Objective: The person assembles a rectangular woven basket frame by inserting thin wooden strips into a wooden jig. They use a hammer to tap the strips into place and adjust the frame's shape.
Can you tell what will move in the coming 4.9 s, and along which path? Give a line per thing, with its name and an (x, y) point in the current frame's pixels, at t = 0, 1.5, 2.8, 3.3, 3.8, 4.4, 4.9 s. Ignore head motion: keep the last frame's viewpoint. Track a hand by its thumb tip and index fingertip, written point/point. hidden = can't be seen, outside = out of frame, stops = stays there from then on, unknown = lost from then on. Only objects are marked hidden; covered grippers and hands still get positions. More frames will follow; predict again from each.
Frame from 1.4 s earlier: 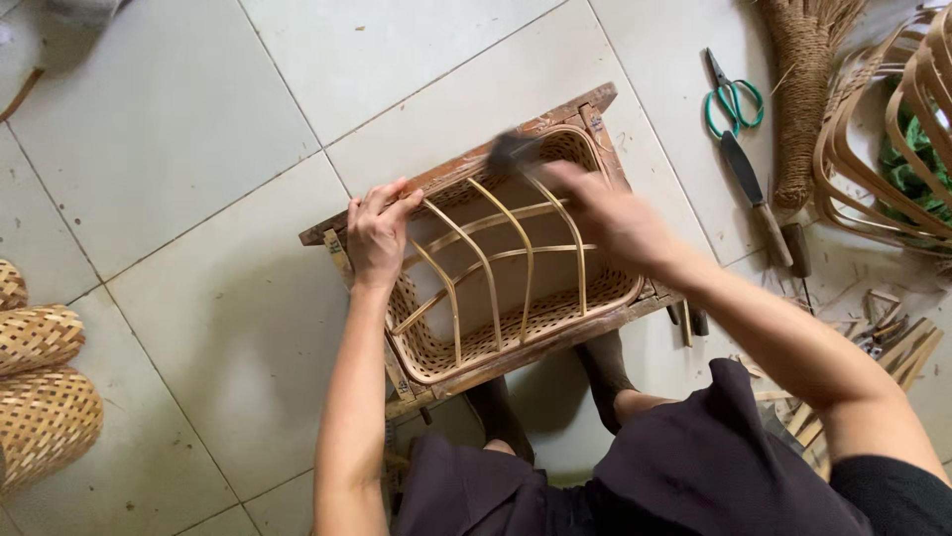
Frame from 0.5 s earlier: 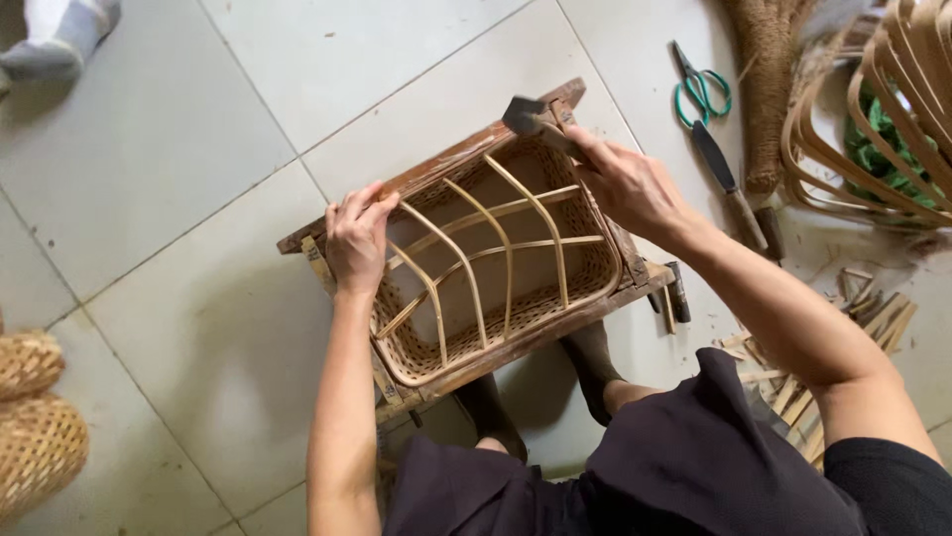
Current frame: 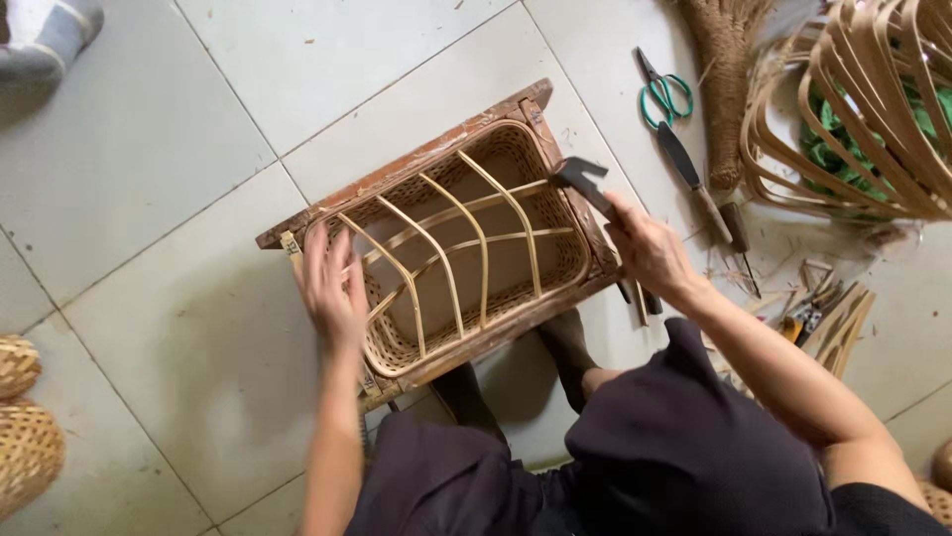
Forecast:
hammer with wooden handle: (607, 208) outside (195, 271) (192, 268) (204, 195) (575, 120) (659, 162)
wooden jig with woven basket: (446, 250) (450, 209) (431, 215) (424, 224) (428, 219) (439, 220) (447, 216)
left hand: (362, 263)/(350, 241) (378, 325)/(367, 310) (368, 331)/(361, 325) (341, 309)/(322, 295) (313, 247)/(289, 237) (300, 254)/(282, 243) (304, 266)/(311, 251)
right hand: (611, 229)/(606, 189) (586, 323)/(571, 302) (361, 204)/(325, 163) (382, 194)/(339, 154) (469, 148)/(431, 106) (612, 127)/(613, 83) (657, 165)/(672, 128)

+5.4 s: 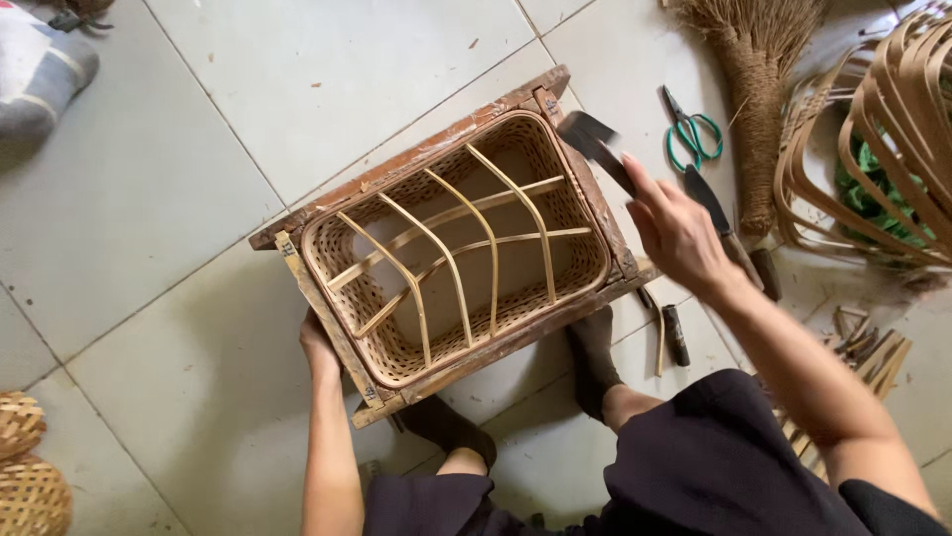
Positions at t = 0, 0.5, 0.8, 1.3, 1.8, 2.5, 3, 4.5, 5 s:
hammer with wooden handle: (628, 182) (639, 251) (612, 219) (645, 224) (624, 204) (624, 204) (624, 204) (539, 238) (461, 239)
left hand: (317, 303)/(328, 290) (322, 305)/(322, 291) (317, 305)/(325, 291) (345, 318)/(334, 288) (340, 320)/(332, 292) (337, 315)/(315, 306) (317, 331)/(302, 318) (519, 371)/(521, 332) (395, 305)/(361, 275)
right hand: (630, 205)/(629, 159) (656, 253)/(663, 215) (650, 224)/(645, 183) (666, 225)/(676, 200) (611, 206)/(610, 193) (606, 196)/(603, 177) (632, 191)/(628, 173) (553, 291)/(566, 292) (520, 310)/(518, 313)

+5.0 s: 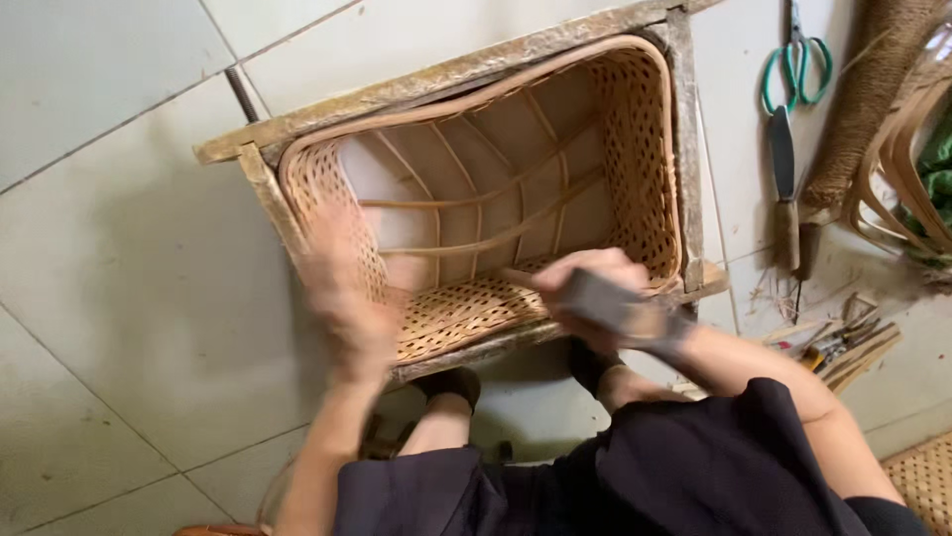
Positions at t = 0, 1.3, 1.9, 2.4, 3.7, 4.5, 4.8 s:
hammer with wooden handle: (595, 302) (401, 238) (379, 210) (486, 192) (858, 255) outside outside
wooden jig with woven basket: (479, 194) (502, 193) (502, 191) (504, 200) (497, 193) stops
left hand: (408, 264)/(366, 217) (328, 203)/(272, 178) (324, 203)/(262, 180) (325, 205)/(266, 179) (330, 207)/(275, 181) (334, 237)/(326, 201) (312, 227)/(313, 208)
right hand: (578, 317)/(569, 311) (368, 204)/(372, 199) (370, 162)/(395, 169) (464, 123)/(483, 140) outside/(917, 216) (703, 140)/(698, 127) (692, 160)/(694, 139)

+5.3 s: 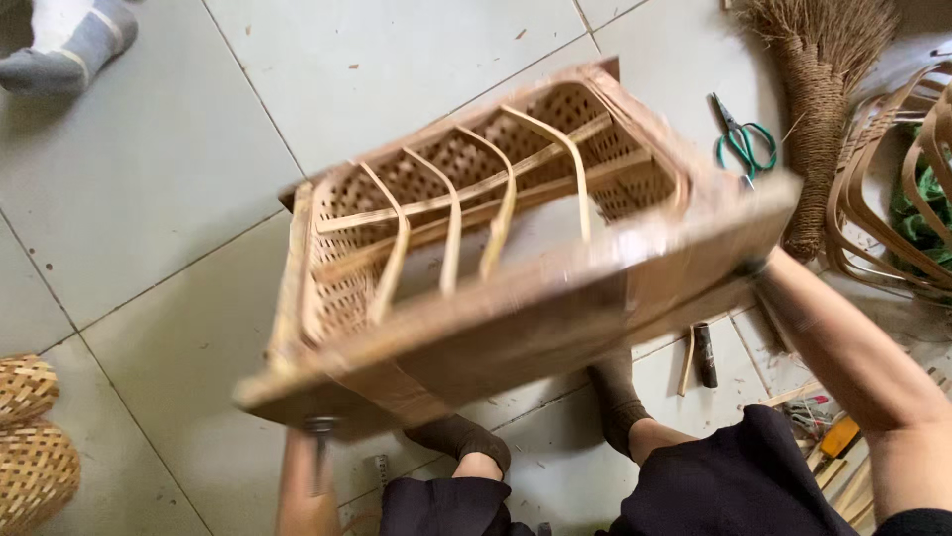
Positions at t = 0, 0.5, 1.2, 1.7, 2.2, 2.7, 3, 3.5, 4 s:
wooden jig with woven basket: (498, 246) (479, 251) (450, 238) (358, 218) (363, 216) (362, 212) (352, 231) (337, 229) (188, 329)
left hand: (319, 324)/(315, 313) (333, 300)/(323, 289) (460, 331)/(446, 309) (275, 290)/(270, 269) (323, 330)/(309, 306) (350, 355)/(318, 322) (524, 323)/(520, 271) (521, 290)/(526, 262) (372, 307)/(347, 271)
right hand: (670, 199)/(673, 182) (630, 218)/(625, 193) (606, 98)/(601, 87) (533, 316)/(555, 304) (527, 322)/(552, 312) (533, 321)/(548, 302) (538, 322)/(541, 289) (532, 314)/(530, 296) (390, 307)/(368, 266)

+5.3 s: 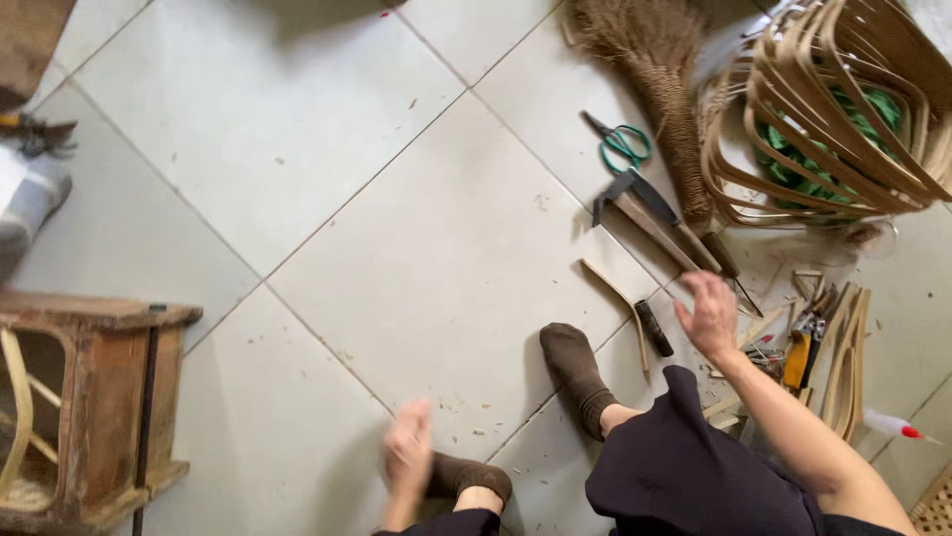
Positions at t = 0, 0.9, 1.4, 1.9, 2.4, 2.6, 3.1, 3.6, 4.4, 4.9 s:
hammer with wooden handle: (652, 231) outside outside (540, 52) (593, 273) (663, 261) (700, 325) (716, 326) (768, 360) (768, 360)
wooden jig with woven basket: hidden outside outside outside (522, 117) (539, 125) (434, 206) (443, 247) (386, 275) (406, 273)
left hand: (419, 412)/(417, 402) (451, 410)/(451, 403) (450, 406)/(449, 397) (449, 358)/(433, 338) (535, 273)/(508, 208) (542, 282)/(524, 225) (340, 365)/(340, 309) (532, 282)/(493, 261) (422, 374)/(414, 343) (442, 374)/(437, 345)
right hand: (675, 300)/(686, 277) (584, 1)/(595, 21) outside (542, 129)/(551, 133) (592, 346)/(585, 343) (619, 330)/(614, 328) (668, 376)/(680, 360) (624, 342)/(638, 324) (754, 499)/(757, 482) outside/(849, 535)

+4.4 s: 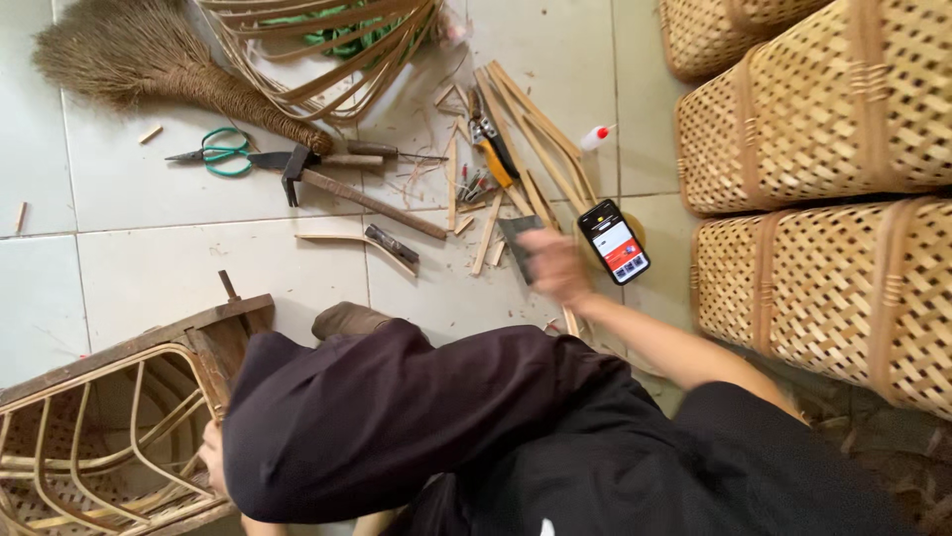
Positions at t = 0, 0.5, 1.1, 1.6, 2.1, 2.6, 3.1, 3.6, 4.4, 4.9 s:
wooden jig with woven basket: (112, 439) (120, 422) (122, 426) (121, 449) (193, 442) (222, 409) (206, 429) (220, 399) (211, 405) (210, 408)
bunch of thin bamboo strips: hidden hidden hidden hidden hidden (285, 360) (285, 360) (306, 351) (269, 320) (220, 310)
left hand: (269, 442)/(244, 429) (288, 423)/(265, 409) (264, 406)/(237, 397) (260, 403)/(204, 395) (334, 410)/(337, 412) (323, 447)/(314, 442) (272, 449)/(243, 479) (255, 456)/(235, 452) (261, 455)/(239, 449) (262, 424)/(236, 461)
right hand: (538, 252)/(526, 241) (620, 224)/(621, 196) (630, 228)/(634, 200) (511, 239)/(498, 221) (242, 467)/(220, 463) (299, 438)/(290, 428) (226, 317)/(209, 293) (316, 475)/(305, 443) (260, 430)/(259, 411) (242, 427)/(218, 413)

